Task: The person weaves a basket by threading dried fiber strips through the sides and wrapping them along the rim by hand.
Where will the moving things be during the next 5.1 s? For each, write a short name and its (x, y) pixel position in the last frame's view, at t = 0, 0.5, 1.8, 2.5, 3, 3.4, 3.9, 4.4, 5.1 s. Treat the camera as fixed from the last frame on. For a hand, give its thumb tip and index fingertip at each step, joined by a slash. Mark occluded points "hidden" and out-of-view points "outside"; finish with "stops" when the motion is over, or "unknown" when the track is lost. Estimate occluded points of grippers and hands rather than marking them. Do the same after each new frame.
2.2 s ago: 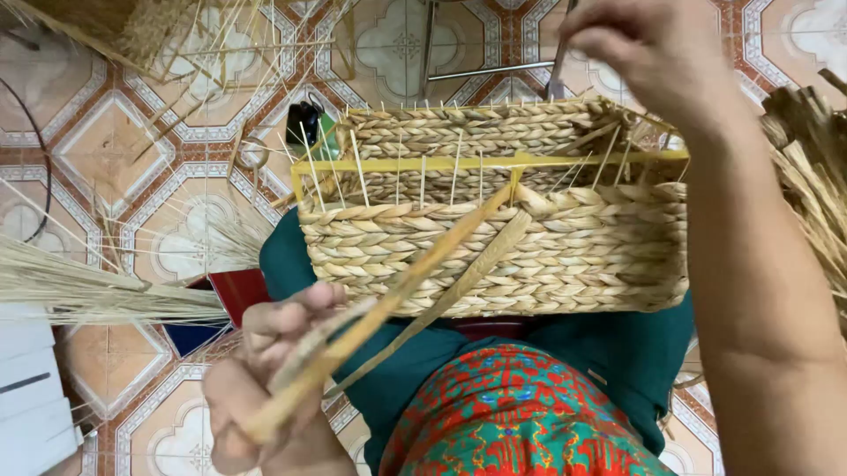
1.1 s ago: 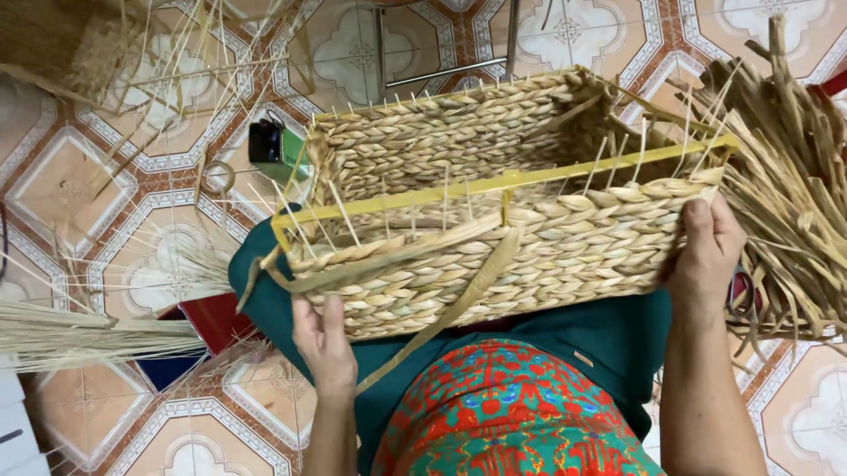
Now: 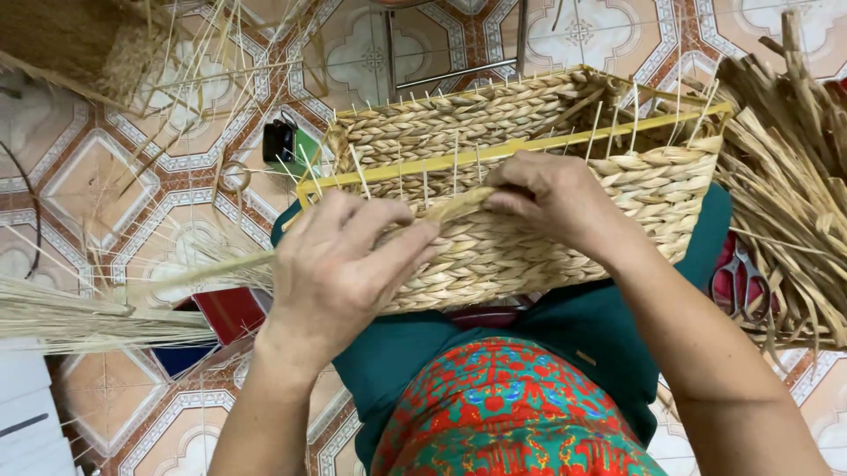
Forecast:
woven rectangular basket: (510, 192) (497, 193) (502, 190) (508, 190) (506, 191) (504, 190) (490, 190) stops
dried fiber strip: (358, 245) (332, 253) (405, 283) (344, 187) (353, 249) (281, 233) (270, 227) (235, 236) (371, 259)
dried fiber strip: (265, 262) (458, 94) (322, 220) (258, 211) (273, 226) (197, 253) (237, 330) (311, 125) (221, 275)
left hand: (425, 254)/(428, 227) (465, 179)/(462, 162) (260, 231)/(230, 203) (399, 249)/(365, 221) (464, 206)/(465, 189) (383, 218)/(378, 203) (402, 258)/(393, 237) (407, 206)/(399, 197) (332, 239)/(332, 226)
right hand: (490, 206)/(484, 182) (491, 188)/(483, 174) (480, 179)/(487, 168) (463, 193)/(467, 179) (486, 178)/(480, 168) (458, 191)/(456, 187) (441, 213)/(428, 181) (440, 199)/(438, 184) (423, 197)/(420, 188)

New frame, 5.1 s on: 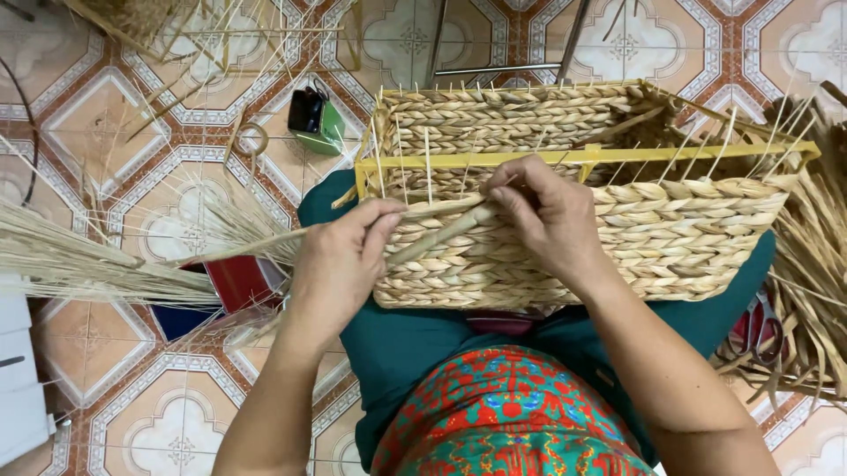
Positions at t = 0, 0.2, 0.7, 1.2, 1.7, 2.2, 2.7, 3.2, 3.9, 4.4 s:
dried fiber strip: (423, 243) (308, 301) (351, 125) (450, 92) (287, 199) (305, 242) (401, 211) (296, 283) (386, 245) (386, 245)
dried fiber strip: (311, 233) (314, 237) (251, 183) (319, 294) (426, 237) (308, 296) (305, 171) (466, 81) (392, 203) (332, 194)
left hand: (395, 216)/(395, 203) (460, 256)/(442, 203) (459, 235)/(437, 211) (472, 234)/(473, 221) (401, 204)/(388, 179) (444, 259)/(419, 226) (401, 241)/(390, 229) (440, 214)/(444, 200) (344, 213)/(333, 200) (281, 245)/(260, 224)
right hand: (496, 190)/(495, 181) (493, 185)/(494, 171) (471, 204)/(476, 183) (485, 186)/(484, 173) (460, 197)/(465, 184) (467, 194)/(475, 174) (439, 205)/(441, 185) (458, 188)/(455, 177) (560, 185)/(554, 159) (843, 241)/(841, 228)

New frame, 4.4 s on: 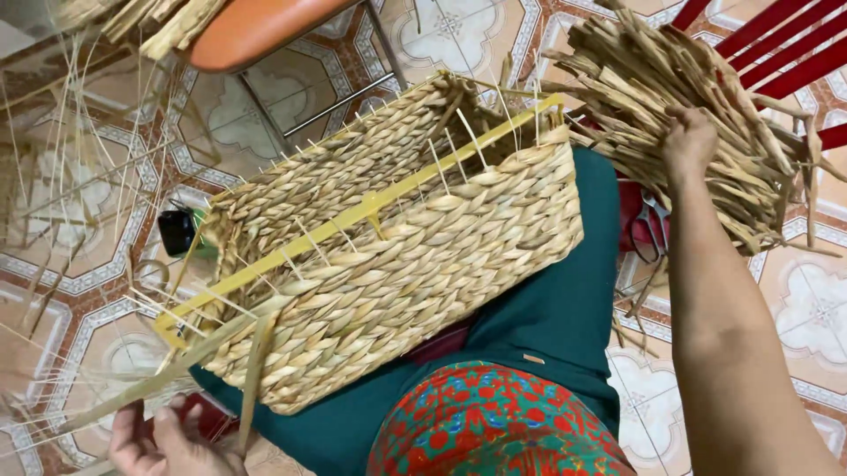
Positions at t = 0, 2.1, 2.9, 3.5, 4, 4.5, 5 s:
woven rectangular basket: (390, 251) (390, 251) (369, 228) (359, 227) (362, 229) (364, 228) (355, 231)
dried fiber strip: (254, 373) (254, 373) (290, 318) (172, 339) (43, 362) (188, 242) (166, 353)
dried fiber strip: (165, 377) (165, 377) (101, 391) (98, 376) (25, 411) (134, 357) (116, 410)
long golden fiber strip: hidden outside (107, 474) outside outside outside (224, 421)
left hand: (165, 417)/(133, 410) outside (240, 320)/(225, 304) (287, 368)/(217, 316) (150, 380)/(110, 370) (235, 342)/(225, 332) (202, 357)/(158, 339)
right hand: (680, 122)/(672, 111) (319, 307)/(293, 298) (294, 314)/(288, 307) (230, 279)/(239, 268) (230, 320)/(223, 305) (248, 284)/(242, 276) (230, 300)/(226, 292)

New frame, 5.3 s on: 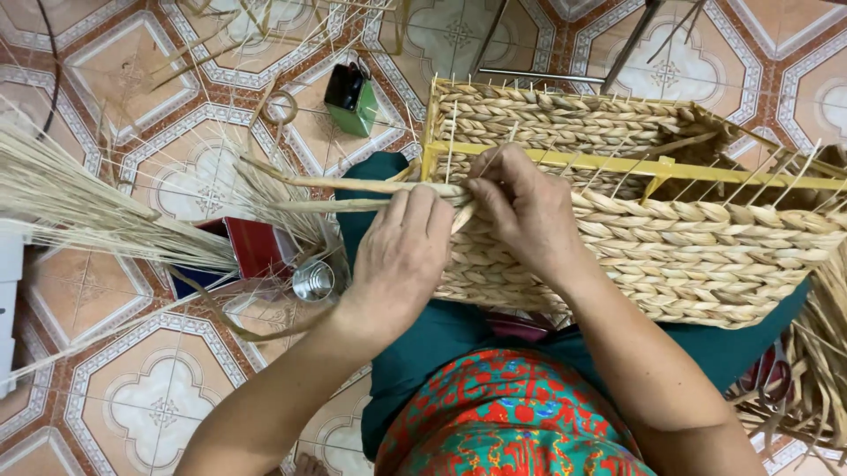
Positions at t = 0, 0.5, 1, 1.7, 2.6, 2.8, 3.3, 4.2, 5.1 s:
dried fiber strip: (351, 184) hidden hidden (407, 229) (387, 88) (378, 93) (499, 140) hidden (362, 145)
dried fiber strip: (337, 205) (390, 213) (440, 221) (394, 258) (371, 113) (360, 134) (458, 124) hidden (352, 155)
long golden fiber strip: (311, 321) (254, 206) (284, 95) (260, 235) (281, 229) (390, 266) (385, 247) (406, 241) (409, 227)
left hand: (439, 232)/(445, 207) (426, 201)/(422, 182) (444, 180)/(431, 182) (409, 210)/(384, 205) (430, 220)/(410, 189) (424, 209)/(414, 200) (416, 174)/(431, 153) (418, 161)/(419, 152) (408, 242)/(395, 232)
right hand: (474, 180)/(483, 169) (459, 197)/(456, 169) (468, 180)/(471, 158) (455, 177)/(459, 171) (438, 183)/(450, 158) (443, 180)/(451, 168) (454, 229)/(436, 174) (632, 245)/(621, 235) (435, 186)/(437, 171)

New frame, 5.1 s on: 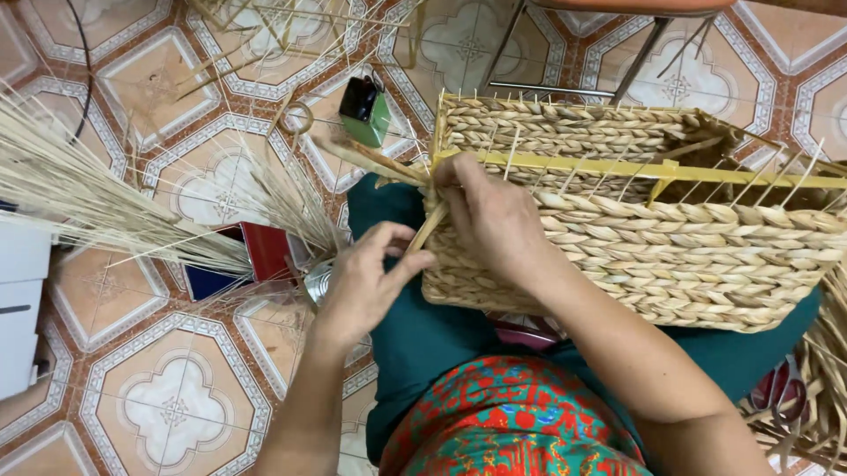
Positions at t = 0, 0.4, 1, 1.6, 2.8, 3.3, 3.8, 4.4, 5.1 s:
woven rectangular basket: (633, 212) (635, 211) (625, 223) (569, 232) (606, 224) (583, 221) (608, 222) (583, 212) (594, 219)
dried fiber strip: (377, 156) (381, 159) (472, 234) (668, 396) (767, 408) (732, 397) (755, 408) (764, 387) (807, 309)
dried fiber strip: (368, 165) hidden hidden (667, 363) (774, 409) (746, 400) (761, 408) (773, 389) hidden
long golden fiber strip: (423, 234) (422, 198) (391, 229) (572, 268) (621, 318) (595, 295) (547, 278) (530, 289) (453, 330)
left hand: (421, 248)/(409, 238) (416, 202)/(418, 155) (412, 196)/(416, 196) (434, 123)/(442, 105) (636, 338)/(659, 339) (788, 333)/(801, 303) (727, 325)/(748, 283) (815, 438)/(736, 372) outside
right hand: (447, 193)/(448, 179) (455, 195)/(454, 177) (436, 193)/(449, 183) (827, 346)/outside (814, 338)/(845, 315) (802, 326)/(823, 310) (788, 330)/(809, 313) (798, 307)/(811, 290) (764, 325)/(788, 304)

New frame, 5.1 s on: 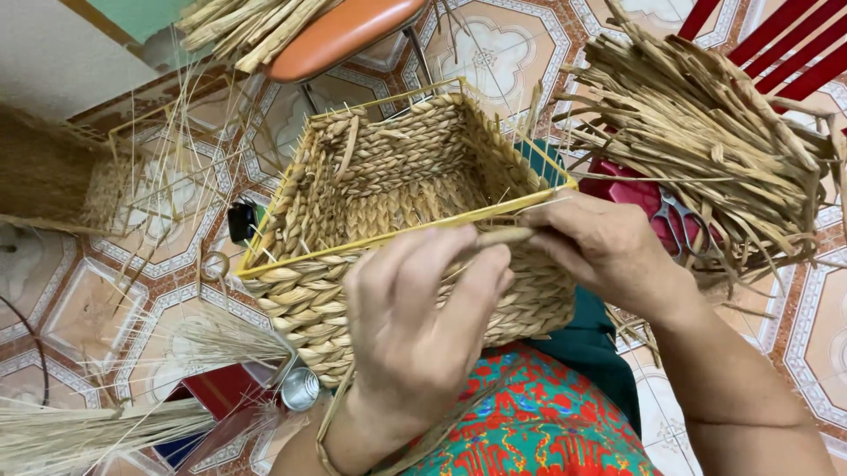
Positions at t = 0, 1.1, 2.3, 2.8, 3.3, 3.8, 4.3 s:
woven rectangular basket: (408, 231) (406, 229) (385, 250) (396, 237) (415, 230) (415, 230) (407, 232)
dried fiber strip: (490, 238) (479, 227) (463, 236) (463, 236) (463, 236) (463, 236) (455, 231)
dried fiber strip: hidden (488, 243) (470, 255) (470, 255) (470, 255) (470, 255) (463, 250)
long golden fiber strip: (337, 397) (350, 387) (453, 317) (453, 317) (453, 317) (453, 317) (459, 296)
long tan fiber strip: hidden hidden hidden (681, 152) (580, 231) (322, 432) (260, 381)
left hand: (499, 281)/(497, 245) (481, 259)/(476, 226) (203, 366)/(204, 356) (228, 346)/(226, 345) (360, 387)/(352, 329) (158, 386)/(190, 378) (386, 339)/(364, 282)
right hand: (534, 246)/(530, 223) (523, 241)/(509, 214) (650, 171)/(645, 157) (675, 152)/(690, 156) unknown

